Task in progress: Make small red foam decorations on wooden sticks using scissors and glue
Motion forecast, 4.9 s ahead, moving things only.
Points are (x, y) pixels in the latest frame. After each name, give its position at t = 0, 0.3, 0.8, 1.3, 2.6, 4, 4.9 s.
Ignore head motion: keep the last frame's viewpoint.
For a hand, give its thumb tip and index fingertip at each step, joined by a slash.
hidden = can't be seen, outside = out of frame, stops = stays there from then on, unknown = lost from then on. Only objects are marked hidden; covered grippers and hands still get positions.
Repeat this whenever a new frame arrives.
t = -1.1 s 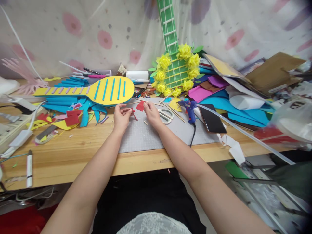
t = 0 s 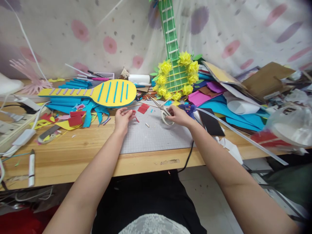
white-handled scissors: (163, 110) (154, 115) stops
left hand: (132, 111)/(126, 109) (133, 111)/(127, 109) (135, 110)/(129, 108) (135, 111)/(129, 108) (139, 114)/(131, 108) stops
right hand: (165, 117)/(166, 113) (155, 122)/(158, 115) stops

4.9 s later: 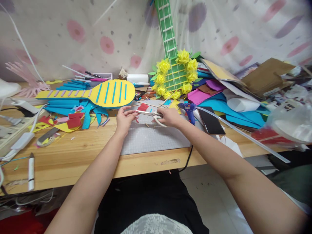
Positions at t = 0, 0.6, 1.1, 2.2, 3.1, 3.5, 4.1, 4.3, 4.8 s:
white-handled scissors: (153, 115) (153, 115) (154, 112) (165, 110) stops
left hand: (138, 113)/(130, 108) (137, 113)/(129, 108) (137, 112)/(129, 108) (123, 109)/(119, 111) (127, 112)/(125, 114) (119, 108)/(120, 114) (125, 108)/(125, 116) (124, 110)/(120, 106) (128, 114)/(129, 109)
right hand: (153, 121)/(158, 115) (153, 120)/(159, 115) (152, 117)/(158, 116) (161, 116)/(163, 111) (149, 121)/(149, 121) (148, 124)/(149, 123) (149, 117)/(150, 119) (144, 113)/(144, 113) (141, 110)/(143, 110)

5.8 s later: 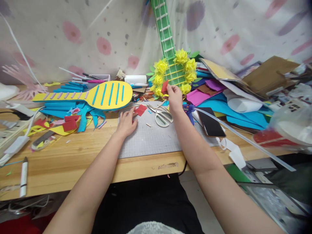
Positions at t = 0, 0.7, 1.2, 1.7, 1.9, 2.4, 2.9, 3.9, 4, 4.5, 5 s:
red foam rectangle: (165, 87) (127, 100) (152, 87) (140, 109) (136, 112) (136, 112) (135, 111) (133, 115) (127, 114) (115, 113) (120, 113)
left hand: (136, 120)/(136, 108) (132, 113)/(132, 107) (109, 106)/(112, 111) (127, 118)/(126, 116) (126, 118)/(127, 113) (123, 115)/(124, 112) (123, 108)/(122, 112) (132, 115)/(129, 112) (127, 113)/(124, 111) (115, 114)/(114, 112) (119, 110)/(119, 108)
right hand: (167, 83)/(167, 88) (131, 95)/(135, 99) (157, 87)/(158, 90) (142, 111)/(143, 110) (134, 107)/(137, 107) (131, 109)/(133, 106) (133, 109)/(132, 109) (143, 109)/(141, 108) (145, 109)/(143, 108) (139, 108)/(141, 109) (143, 97)/(141, 98)

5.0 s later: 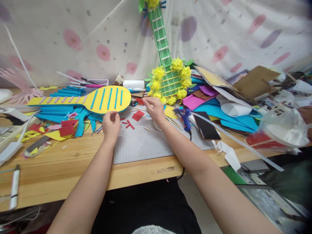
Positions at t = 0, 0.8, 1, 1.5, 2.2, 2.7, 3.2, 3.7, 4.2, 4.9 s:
blue hot glue gun: (185, 116) (185, 116) (185, 116) (185, 116) (185, 116) (185, 116) (183, 112) (186, 101) (184, 97) (152, 116)
red foam rectangle: (119, 118) (128, 118) (129, 118) (132, 123) stops
short wooden stick: (147, 129) (147, 129) (147, 129) (141, 120) (135, 122) (131, 119) (131, 119) (131, 118) (132, 119) (129, 119)
left hand: (118, 114)/(119, 113) (128, 119)/(129, 117) (130, 120)/(130, 117) (130, 118)/(128, 115) (133, 118)/(133, 120) (135, 120)/(132, 117) (131, 118)/(130, 117) (132, 118)/(130, 118) (133, 118)/(132, 118) (130, 117)/(130, 116)
right hand: (143, 102)/(140, 103) (151, 124)/(153, 124) (148, 128)/(150, 127) (142, 121)/(140, 121) (138, 122)/(138, 120) (183, 123)/(189, 122) (180, 116)/(184, 115) (183, 110)/(184, 108) (178, 107)/(180, 103) (149, 119)/(152, 126)

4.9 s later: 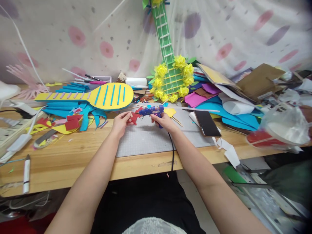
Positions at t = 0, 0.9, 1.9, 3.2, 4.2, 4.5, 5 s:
blue hot glue gun: (154, 112) (151, 113) (153, 112) (154, 112) (160, 109) (184, 107) (183, 109)
short wooden stick: (132, 114) (132, 115) (133, 116) (134, 116) (131, 114) (124, 111) (124, 111)
left hand: (132, 113)/(132, 112) (133, 112)/(134, 113) (135, 113)/(135, 113) (136, 114)/(136, 115) (131, 112)/(132, 111) (124, 109)/(126, 108) (123, 109)/(125, 109)
right hand: (150, 115)/(153, 122) (149, 116)/(154, 123) (150, 115)/(155, 121) (151, 115)/(153, 122) (158, 113)/(159, 117) (178, 110)/(178, 113) (177, 111)/(182, 112)

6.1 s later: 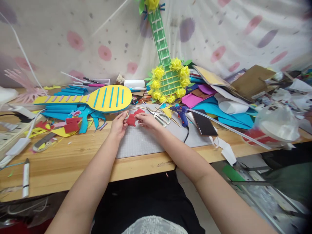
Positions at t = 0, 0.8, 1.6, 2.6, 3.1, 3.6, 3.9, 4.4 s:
red foam rectangle: (131, 120) (131, 120) (131, 116) (137, 114) (135, 114) stops
short wooden stick: (128, 114) (129, 113) (139, 113) (142, 110) hidden hidden hidden hidden
left hand: (128, 112)/(128, 111) (125, 112)/(127, 112) (133, 116)/(132, 115) stops
right hand: (135, 115)/(135, 118) (130, 113)/(133, 116) (139, 112)/(139, 115) (143, 110)/(143, 113) (135, 116)/(135, 118) (135, 117)/(135, 119) stops

